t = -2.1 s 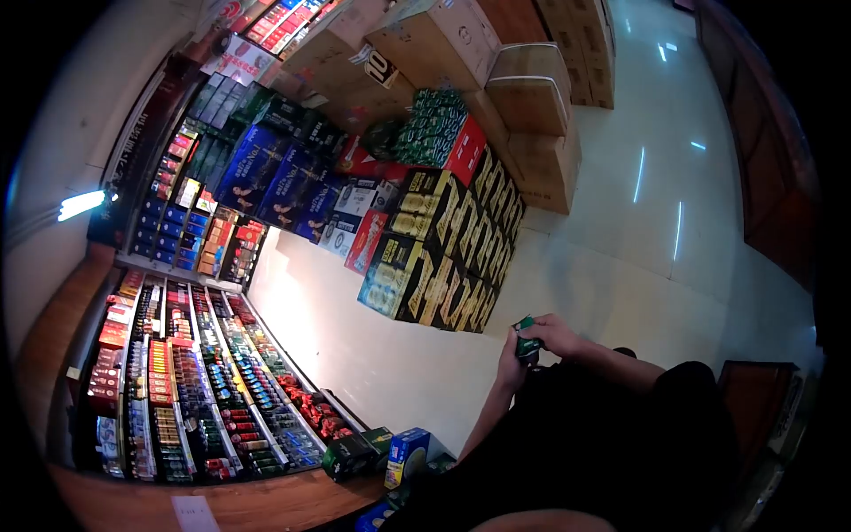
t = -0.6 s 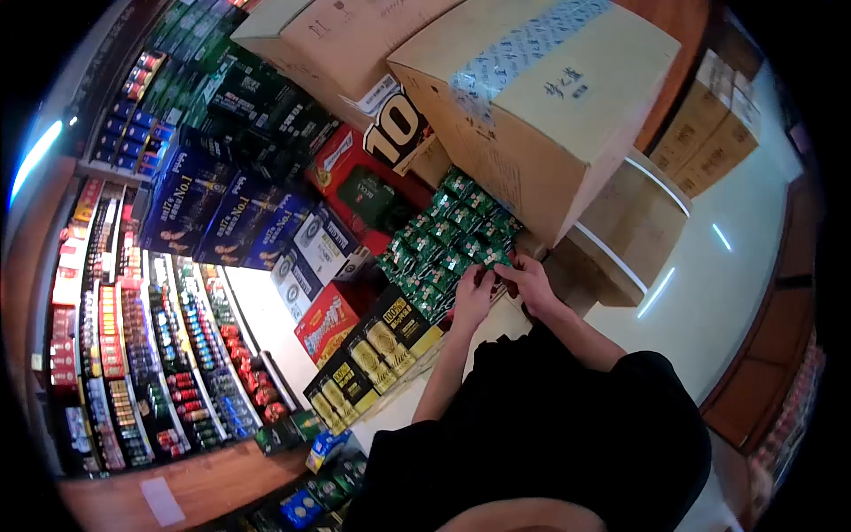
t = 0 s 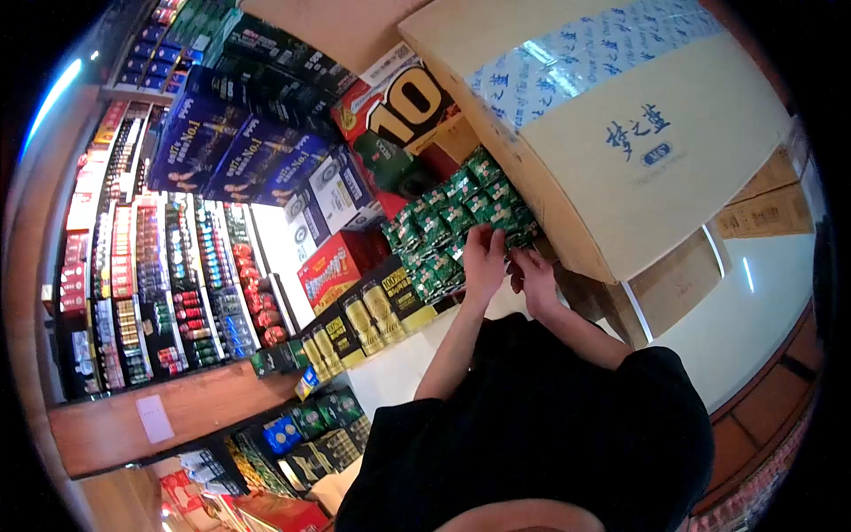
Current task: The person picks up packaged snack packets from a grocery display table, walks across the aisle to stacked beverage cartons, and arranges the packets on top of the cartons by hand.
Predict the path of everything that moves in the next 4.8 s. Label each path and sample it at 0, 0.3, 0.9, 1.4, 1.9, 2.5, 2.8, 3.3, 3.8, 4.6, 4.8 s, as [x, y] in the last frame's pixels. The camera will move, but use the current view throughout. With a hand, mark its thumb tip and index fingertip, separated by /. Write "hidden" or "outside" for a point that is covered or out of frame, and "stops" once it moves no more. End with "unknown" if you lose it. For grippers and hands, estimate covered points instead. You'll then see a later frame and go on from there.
left hand: [499, 232]/[492, 229] [509, 219]/[501, 222] [478, 300]/[475, 294] [431, 474]/[431, 469] outside/[460, 527] outside outside outside outside outside outside
right hand: [517, 251]/[511, 259] [521, 259]/[520, 271] [481, 297]/[476, 307] [439, 469]/[442, 470] outside outside outside outside outside outside outside

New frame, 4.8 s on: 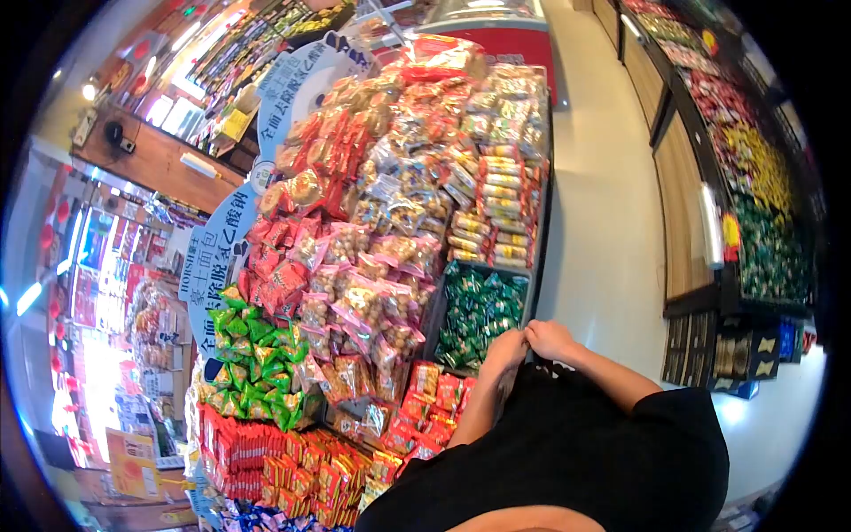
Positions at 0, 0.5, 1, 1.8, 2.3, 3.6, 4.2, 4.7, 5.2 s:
small green snack packet: hidden hidden [487, 301] [651, 469] outside hidden hidden hidden hidden
left hand: [528, 343]/[523, 344] [466, 294]/[460, 276] [497, 313]/[478, 307] [644, 475]/[627, 476] outside unknown
right hand: [528, 331]/[532, 333] [475, 308]/[476, 309] [494, 303]/[497, 315] [659, 468]/[648, 475] outside unknown

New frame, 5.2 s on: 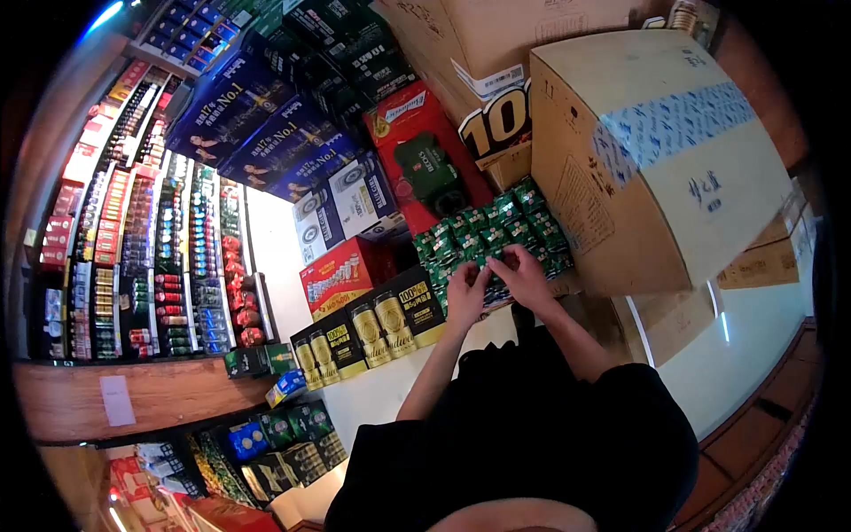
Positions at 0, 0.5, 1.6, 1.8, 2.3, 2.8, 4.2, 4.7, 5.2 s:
small green snack packet: [491, 270] [514, 236] hidden hidden hidden hidden hidden hidden hidden
left hand: [486, 269]/[479, 272] [510, 231]/[500, 227] [410, 443]/[411, 438] [396, 499]/[395, 493] outside outside outside outside outside
right hand: [492, 264]/[501, 252] [517, 251]/[527, 224] [380, 456]/[382, 448] [374, 515]/[375, 507] outside outside outside outside outside

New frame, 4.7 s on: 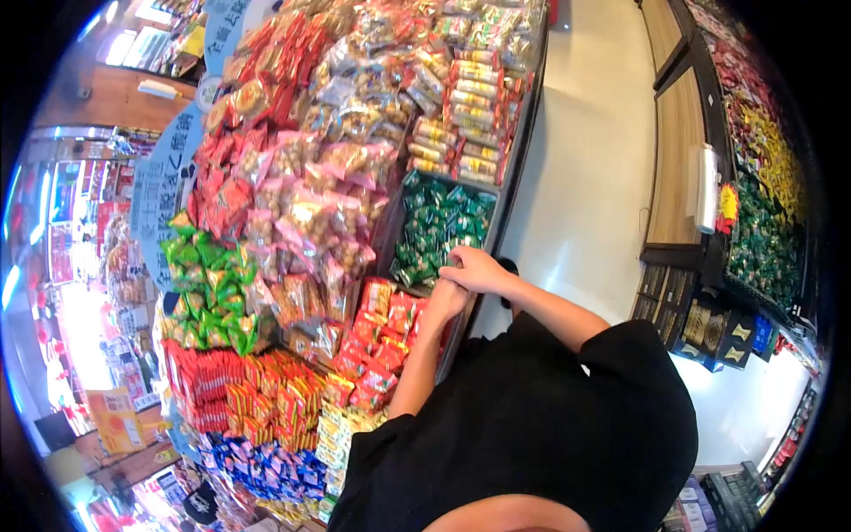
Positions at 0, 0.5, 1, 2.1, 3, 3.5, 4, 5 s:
small green snack packet: hidden hidden hidden [515, 478] outside outside outside outside
left hand: [470, 281]/[470, 270] [477, 241]/[476, 241] [454, 252]/[456, 252] [523, 464]/[525, 465] outside outside outside outside
right hand: [443, 272]/[453, 261] [457, 242]/[464, 238] [451, 255]/[458, 247] [521, 482]/[517, 479] outside outside outside outside

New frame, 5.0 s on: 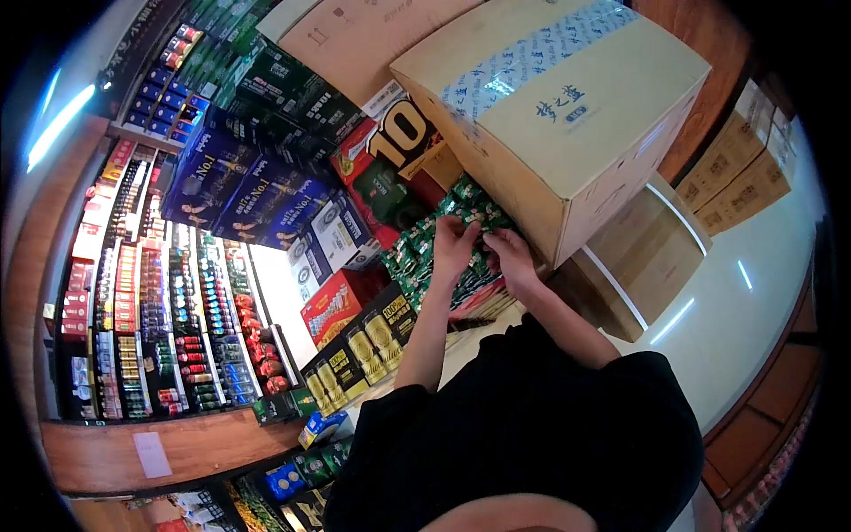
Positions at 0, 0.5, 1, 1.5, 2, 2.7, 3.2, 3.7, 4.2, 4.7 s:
small green snack packet: [476, 230] [476, 211] hidden hidden hidden hidden hidden hidden hidden hidden
left hand: [474, 222]/[462, 222] [482, 210]/[472, 212] [422, 313]/[422, 312] [397, 505]/[401, 503] outside outside outside outside outside outside
right hand: [488, 235]/[487, 233] [493, 257]/[491, 246] [430, 327]/[425, 324] [414, 505]/[413, 502] outside outside outside outside stops

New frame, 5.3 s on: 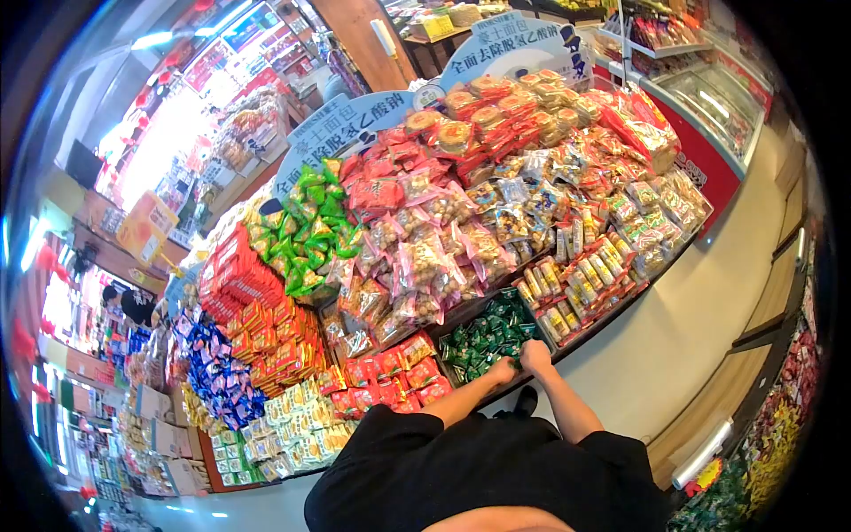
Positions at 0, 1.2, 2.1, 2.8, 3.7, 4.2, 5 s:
small green snack packet: hidden [436, 493] outside outside outside outside hidden
left hand: [519, 372]/[514, 363] [441, 487]/[437, 487] outside outside outside outside unknown
right hand: [524, 356]/[524, 354] [441, 488]/[433, 495] outside outside outside outside unknown

